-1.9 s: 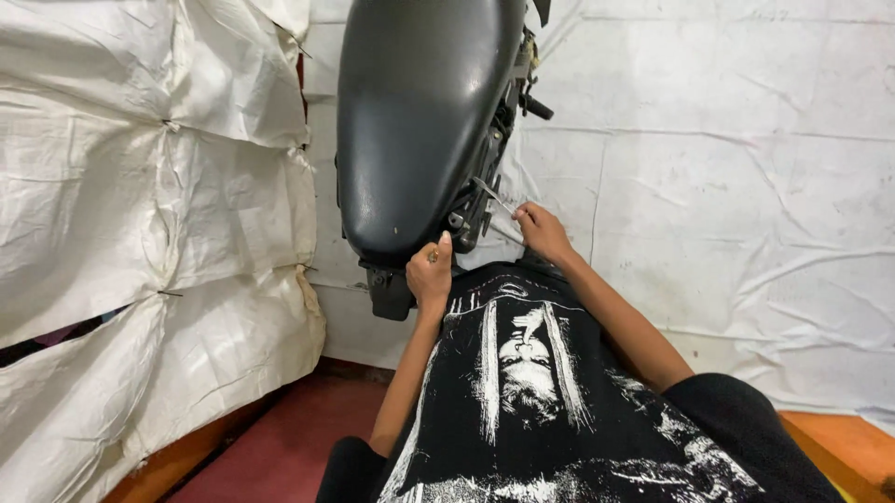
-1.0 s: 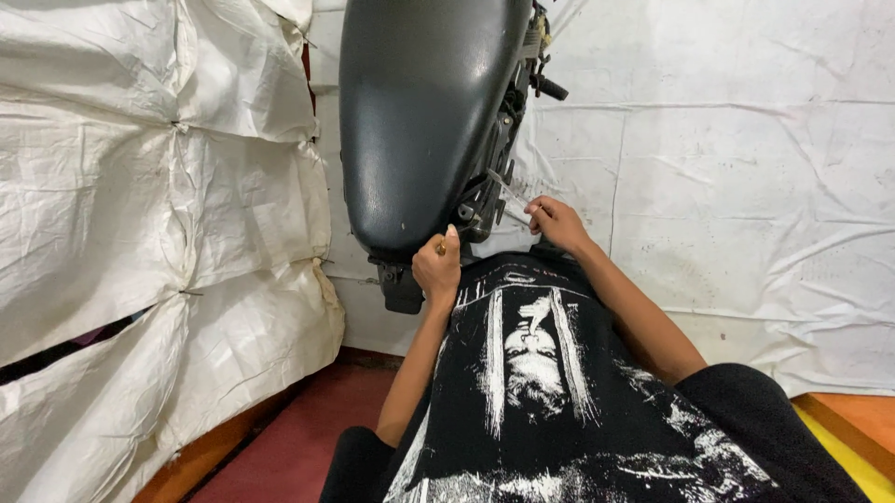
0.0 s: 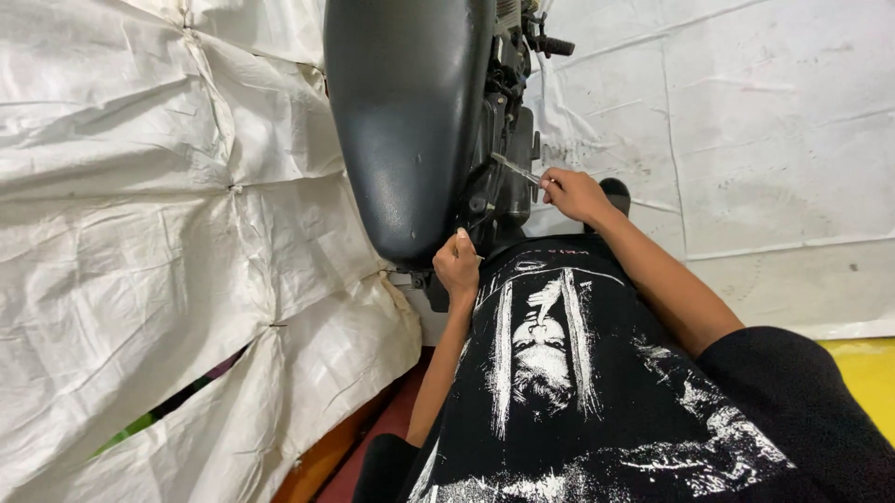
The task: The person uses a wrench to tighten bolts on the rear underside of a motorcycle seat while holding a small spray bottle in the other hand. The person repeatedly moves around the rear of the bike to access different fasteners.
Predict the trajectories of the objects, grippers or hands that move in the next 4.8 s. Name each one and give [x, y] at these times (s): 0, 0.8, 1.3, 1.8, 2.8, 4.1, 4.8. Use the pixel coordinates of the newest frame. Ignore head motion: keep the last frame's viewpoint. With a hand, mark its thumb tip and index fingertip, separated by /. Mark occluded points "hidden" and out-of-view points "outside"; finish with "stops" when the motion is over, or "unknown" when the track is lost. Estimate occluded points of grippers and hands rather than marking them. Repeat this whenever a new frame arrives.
small clear spray bottle with gold nozzle: [460, 254] [444, 247] [392, 212] [393, 207] [388, 204] [386, 203] [399, 202]
left hand: [458, 230]/[470, 257] [464, 226]/[450, 226] [425, 195]/[417, 201] [421, 188]/[398, 172] [415, 188]/[395, 177] [414, 191]/[400, 181] [428, 192]/[412, 177]
right hand: [544, 186]/[541, 191] [531, 189]/[529, 199] [524, 195]/[523, 206] [523, 191]/[524, 202] [529, 184]/[528, 192] [525, 193]/[523, 202] [513, 187]/[514, 198]

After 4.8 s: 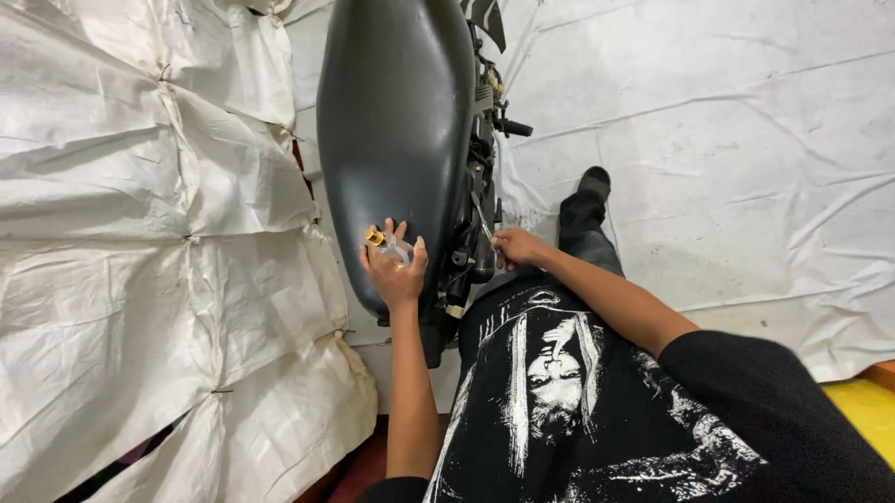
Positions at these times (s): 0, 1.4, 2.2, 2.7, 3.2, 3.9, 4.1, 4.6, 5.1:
right hand: [492, 241]/[492, 252] [504, 244]/[505, 260] [503, 246]/[504, 260] [500, 237]/[501, 247] [499, 257]/[504, 267] [498, 251]/[512, 267] [498, 256]/[509, 274] [499, 246]/[511, 263] [499, 256]/[506, 273]

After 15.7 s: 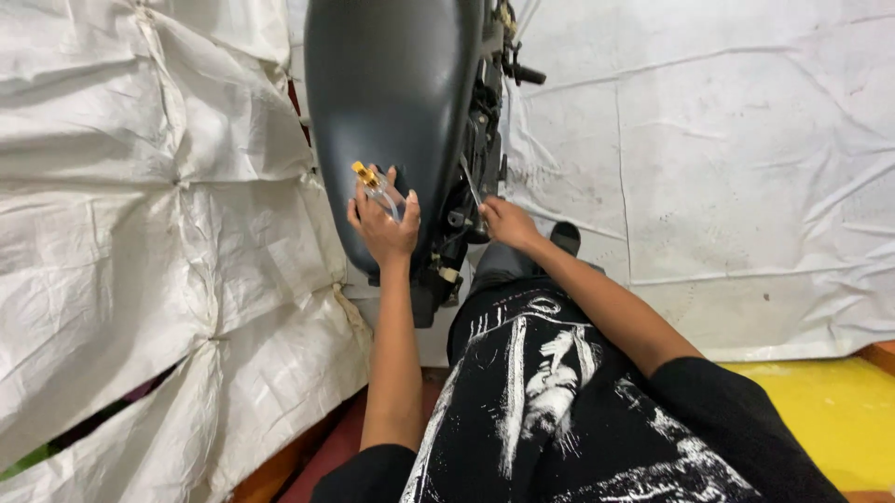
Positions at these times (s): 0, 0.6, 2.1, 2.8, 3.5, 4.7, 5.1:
slim silvery wrench-like tool: [474, 191] [487, 195] [485, 177] [484, 192] [481, 206] [475, 205] [472, 205]
right hand: [479, 205]/[484, 220] [494, 209]/[492, 223] [490, 192]/[484, 207] [487, 206]/[483, 214] [492, 223]/[488, 232] [490, 215]/[488, 213] [492, 213]/[485, 211]

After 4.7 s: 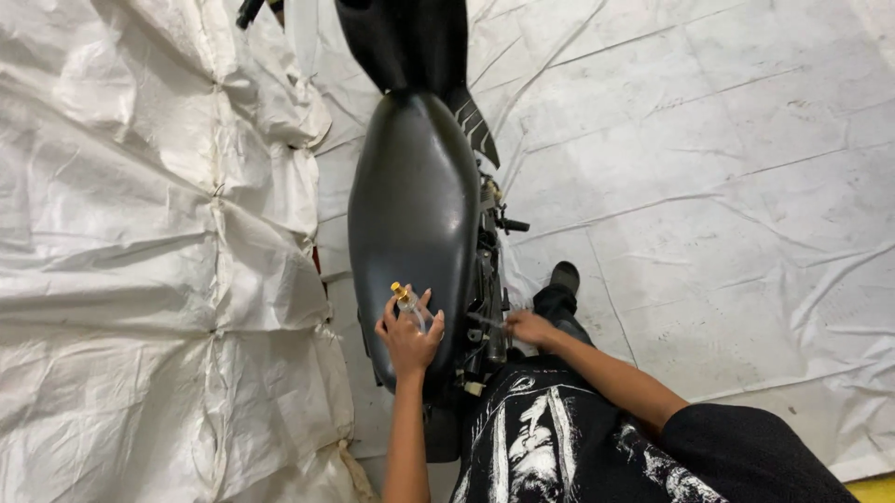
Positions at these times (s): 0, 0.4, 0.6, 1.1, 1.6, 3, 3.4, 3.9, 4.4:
slim silvery wrench-like tool: [491, 323] [489, 322] [492, 318] [492, 318] [501, 309] [505, 308] [503, 311] [500, 294] [495, 274]
right hand: [506, 329]/[503, 330] [508, 326]/[501, 327] [509, 322]/[503, 320] [517, 326]/[508, 311] [526, 318]/[516, 313] [527, 319]/[523, 320] [524, 326]/[523, 327] [512, 305]/[510, 294] [503, 284]/[494, 277]

